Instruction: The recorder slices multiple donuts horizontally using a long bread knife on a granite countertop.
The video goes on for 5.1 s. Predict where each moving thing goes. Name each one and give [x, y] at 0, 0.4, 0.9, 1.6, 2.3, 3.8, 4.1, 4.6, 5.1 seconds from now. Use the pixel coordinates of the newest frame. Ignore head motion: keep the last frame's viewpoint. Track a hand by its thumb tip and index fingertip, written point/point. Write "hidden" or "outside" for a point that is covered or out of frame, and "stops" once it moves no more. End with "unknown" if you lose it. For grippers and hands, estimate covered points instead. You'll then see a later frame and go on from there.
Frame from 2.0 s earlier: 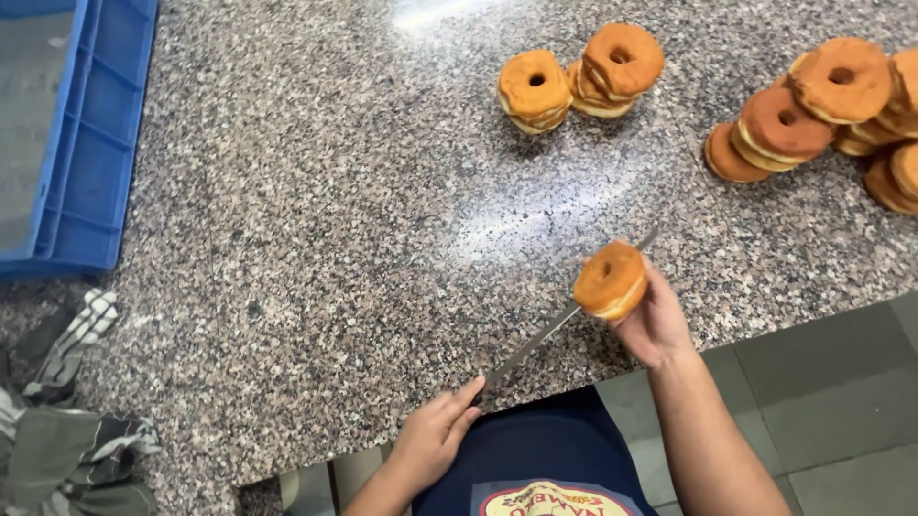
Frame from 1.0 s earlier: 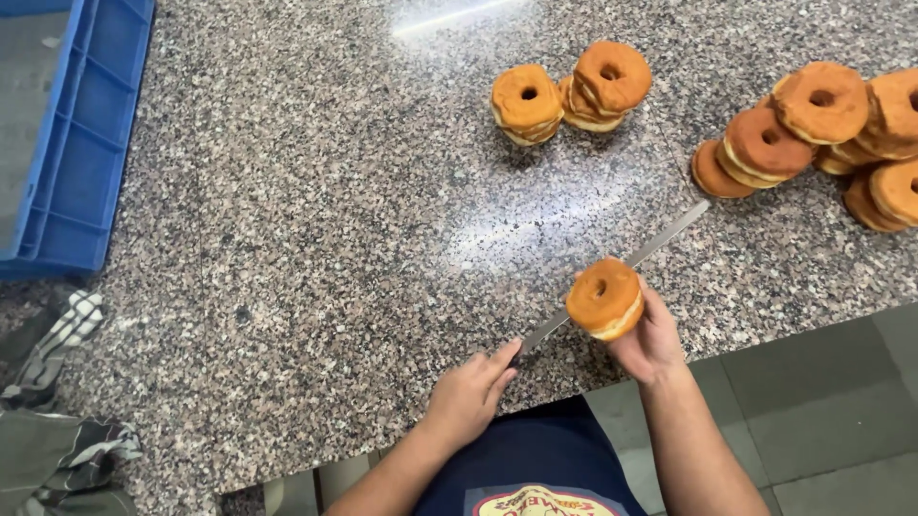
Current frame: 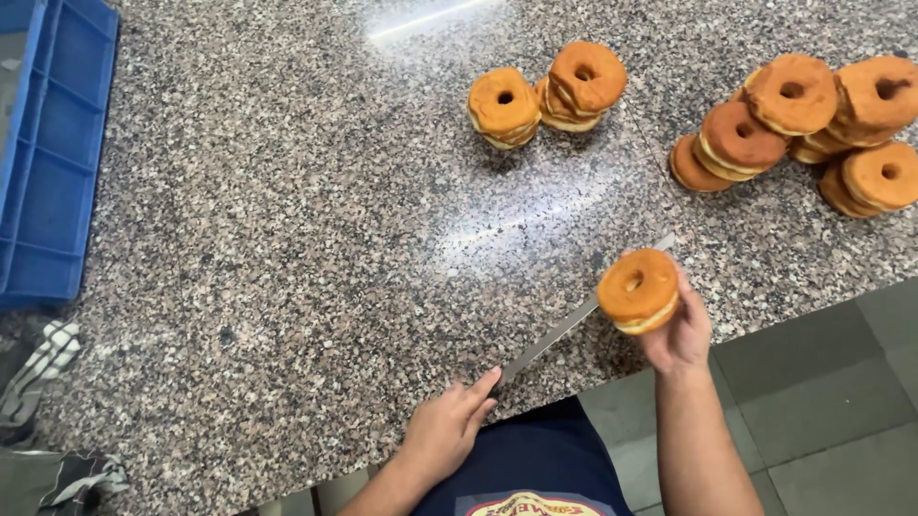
long bread knife with black handle: [567, 324] [512, 365] [405, 347] [449, 336] [431, 329] [393, 333] [394, 334] [431, 321] [523, 289]
golden-brown ring donut: [638, 290] [675, 253] [520, 281] [571, 168] [550, 162] stops
light golden ring donut: [882, 176] [882, 176] [882, 176] [882, 176] [882, 176] [573, 293] [585, 288] [576, 289] [543, 236]
left hand: [490, 405]/[496, 369] [435, 450]/[438, 414] [375, 458]/[363, 426] [469, 422]/[450, 395] [462, 435]/[442, 414] [392, 419]/[383, 392] [397, 408]/[390, 379] [423, 404]/[416, 373] [461, 398]/[459, 361]
right hand: [682, 278]/[655, 251] [723, 241]/[680, 212] [522, 301]/[504, 266] [575, 203]/[590, 174] [785, 118]/[828, 64] [561, 323]/[569, 249] [574, 324]/[574, 249] [583, 319]/[552, 258] [562, 234]/[543, 206]

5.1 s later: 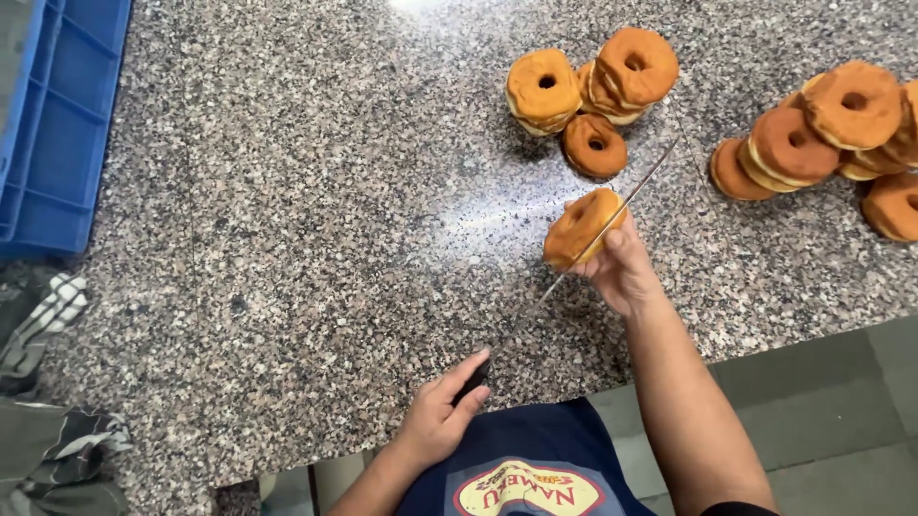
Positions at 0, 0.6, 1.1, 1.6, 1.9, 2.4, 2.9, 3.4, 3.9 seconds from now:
long bread knife with black handle: [556, 284] [571, 271] [541, 300] [612, 246] [543, 310] [621, 250] [619, 252] [574, 306] [559, 327]
light golden ring donut: [584, 229] [587, 230] [598, 222] [617, 230] [598, 248] [599, 256] [588, 273] [608, 283] [628, 289]
left hand: [483, 393]/[483, 354] [491, 381]/[492, 341] [458, 410]/[459, 371] [512, 354]/[517, 317] [462, 410]/[464, 372] [520, 358]/[525, 319] [517, 357]/[520, 321] [492, 391]/[494, 354] [477, 411]/[480, 373]
right hand: [612, 232]/[586, 197] [606, 239]/[606, 179] [620, 224]/[613, 177] [639, 228]/[633, 188] [615, 246]/[622, 189] [623, 254]/[617, 205] [614, 265]/[589, 230] [633, 271]/[600, 245] [663, 265]/[616, 248]

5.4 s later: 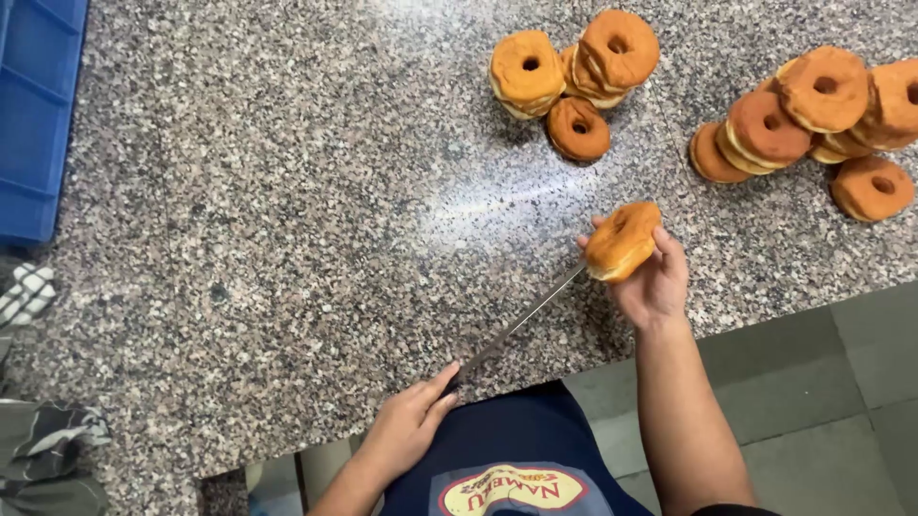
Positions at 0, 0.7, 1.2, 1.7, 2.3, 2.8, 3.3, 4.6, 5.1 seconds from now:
long bread knife with black handle: [531, 312] [392, 313] [377, 305] [393, 298] [342, 330] [365, 307] [343, 275] hidden [467, 309]
light golden ring donut: [622, 241] [600, 121] [590, 118] stops
orange-brown ring donut: [872, 189] [872, 189] [872, 189] [872, 189] outside [805, 245] [548, 273] outside [587, 375]
left hand: [451, 402]/[455, 364] [385, 391]/[380, 359] [382, 381]/[371, 352] [396, 399]/[382, 369] [397, 383]/[395, 371] [411, 378]/[414, 368] [337, 364]/[338, 347] [606, 425]/[621, 400] [424, 387]/[416, 362]
right hand: [660, 229]/[622, 207] [624, 132]/[629, 126] [612, 133]/[627, 129] [736, 162]/[749, 152] [824, 200]/[884, 181] [733, 275]/[767, 258] [539, 293]/[592, 243] outside/[903, 417] [599, 341]/[621, 277]

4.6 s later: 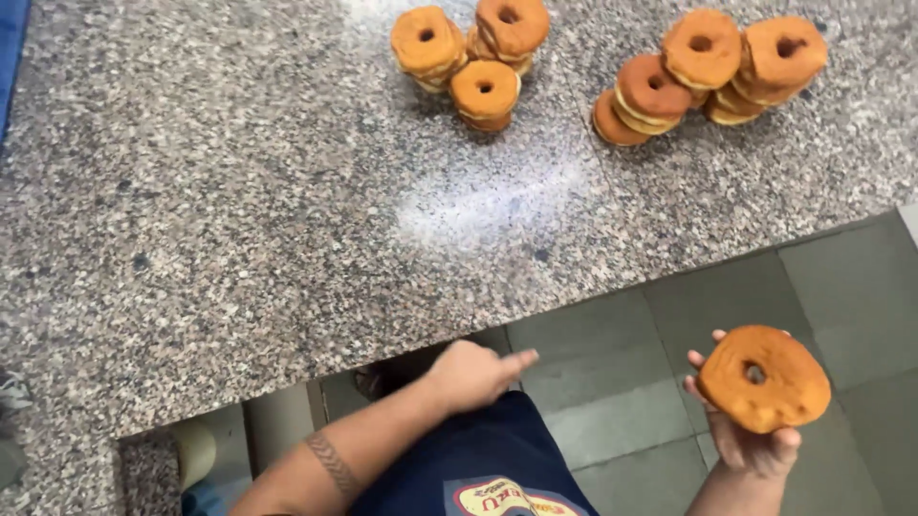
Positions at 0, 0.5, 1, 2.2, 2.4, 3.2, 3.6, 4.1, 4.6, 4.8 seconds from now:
long bread knife with black handle: hidden [375, 274] [288, 263] [406, 221] [406, 226] [405, 254] [418, 208] [447, 143] [430, 239] [449, 189]
orange-brown ring donut: [763, 377] [492, 268] [425, 259] [401, 160] [403, 161] [422, 153] [405, 161] [407, 170] [442, 168] [444, 167]
left hand: [514, 380]/[531, 358] [334, 349]/[327, 325] [270, 366]/[270, 349] [338, 329]/[347, 298] [337, 333]/[347, 302] [331, 358]/[339, 326] [351, 313]/[359, 282] [372, 264]/[382, 233] [349, 338]/[361, 307] [369, 289]/[381, 258]
right hand: [789, 433]/[771, 344] [480, 285]/[514, 233] [439, 290]/[419, 232] [410, 167]/[420, 140] [412, 169]/[428, 136] [426, 158]/[453, 117] [410, 166]/[427, 136] [415, 175]/[430, 141] [459, 164]/[466, 136] [466, 159]/[457, 144]

